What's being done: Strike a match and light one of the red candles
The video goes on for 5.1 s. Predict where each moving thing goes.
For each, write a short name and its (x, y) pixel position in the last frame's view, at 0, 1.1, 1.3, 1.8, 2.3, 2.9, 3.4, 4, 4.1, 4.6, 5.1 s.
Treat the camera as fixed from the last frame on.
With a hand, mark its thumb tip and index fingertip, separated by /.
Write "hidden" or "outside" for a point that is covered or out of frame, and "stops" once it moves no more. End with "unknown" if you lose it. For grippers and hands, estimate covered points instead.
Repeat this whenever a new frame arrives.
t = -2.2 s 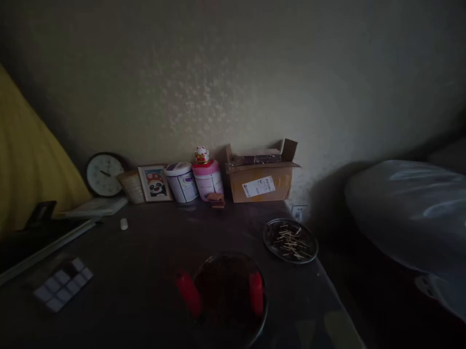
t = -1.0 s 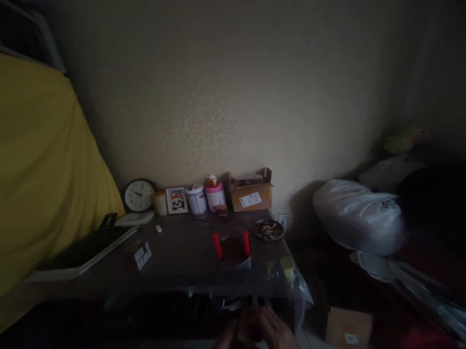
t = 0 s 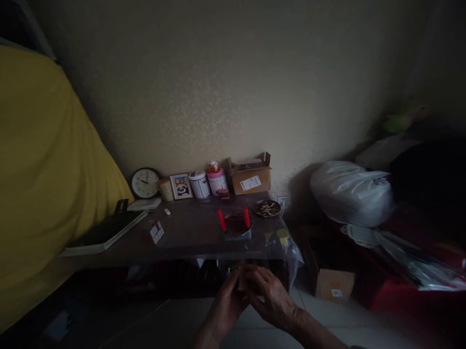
small brown matchbox: (243, 279) (246, 281) (245, 286) (245, 291) (245, 295) (247, 305) (245, 300) (246, 302) (245, 300) (243, 298) (242, 293)
left hand: (237, 272)/(247, 270) (239, 274)/(243, 266) (239, 276)/(243, 268) (241, 279)/(250, 280) (242, 281)/(253, 285) (247, 289)/(256, 293) (245, 284)/(252, 278) (248, 284)/(257, 287) (246, 284)/(255, 282) (246, 284)/(254, 279) (241, 280)/(250, 271)
right hand: (250, 291)/(244, 284) (248, 290)/(244, 280) (252, 279)/(247, 282) (259, 282)/(250, 286) (255, 280)/(247, 280) (254, 289)/(256, 298) (259, 280)/(256, 283) (255, 287)/(250, 288) (253, 282)/(253, 284) (252, 283)/(250, 287) (256, 267)/(258, 270)

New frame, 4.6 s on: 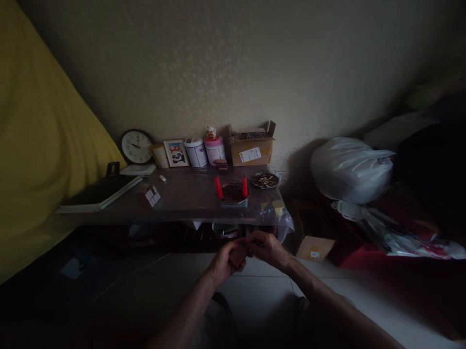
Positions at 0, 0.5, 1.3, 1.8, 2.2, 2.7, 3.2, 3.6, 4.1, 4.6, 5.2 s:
small brown matchbox: (237, 255) (236, 251) (233, 245) (233, 248) (234, 250) (236, 245) (238, 243) (240, 240) (237, 235) stops
left hand: (240, 244)/(248, 241) (236, 241)/(245, 234) (231, 237)/(235, 228) (232, 237)/(237, 235) (233, 236)/(237, 242) (233, 236)/(239, 230) (241, 242)/(244, 234) (237, 237)/(236, 233) (233, 235)/(235, 230) (236, 233)/(238, 228) (237, 234)/(238, 230)
right hand: (247, 244)/(245, 247) (252, 231)/(253, 233) (241, 256)/(237, 236) (238, 256)/(233, 237) (239, 258)/(231, 241) (242, 247)/(240, 238) (243, 243)/(241, 239) (252, 238)/(249, 236) (258, 227)/(256, 227) (253, 226)/(247, 226) (252, 229)/(249, 230)

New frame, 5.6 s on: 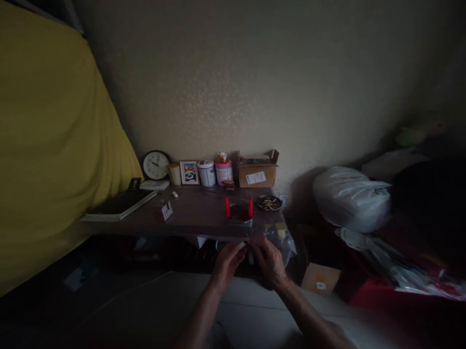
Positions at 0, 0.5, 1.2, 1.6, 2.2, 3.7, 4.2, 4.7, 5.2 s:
wooden matchstick: (248, 242) (248, 244) (271, 227) (269, 229) (264, 222) (254, 198) (254, 198) (263, 195) (279, 208)
right hand: (254, 245)/(250, 243) (256, 244)/(252, 248) (279, 228)/(275, 232) (275, 230)/(273, 231) (269, 222)/(266, 222) (259, 198)/(259, 200) (258, 198)/(259, 200) (270, 195)/(269, 200) (291, 203)/(291, 209)

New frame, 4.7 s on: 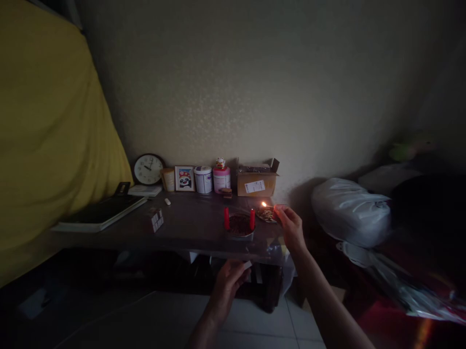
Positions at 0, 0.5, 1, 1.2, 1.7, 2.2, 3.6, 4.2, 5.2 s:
small brown matchbox: (245, 266) (247, 268) (247, 271) (248, 272) (250, 272) (253, 275) (250, 287) (243, 285) (244, 286)
wooden matchstick: (269, 207) (287, 222) (342, 231) (303, 225) (290, 227) (274, 211) hidden hidden hidden
left hand: (243, 265)/(245, 265) (243, 266)/(244, 269) (244, 269)/(244, 272) (243, 270)/(244, 272) (246, 270)/(246, 273) (247, 273)/(248, 275) (252, 282)/(249, 281) (250, 286)/(251, 281) (251, 289)/(253, 282)
right hand: (277, 208)/(275, 212) (301, 217)/(300, 223) (323, 218)/(316, 225) (312, 222)/(311, 226) (295, 226)/(294, 227) (277, 213)/(277, 213) (250, 290)/(247, 283) stops

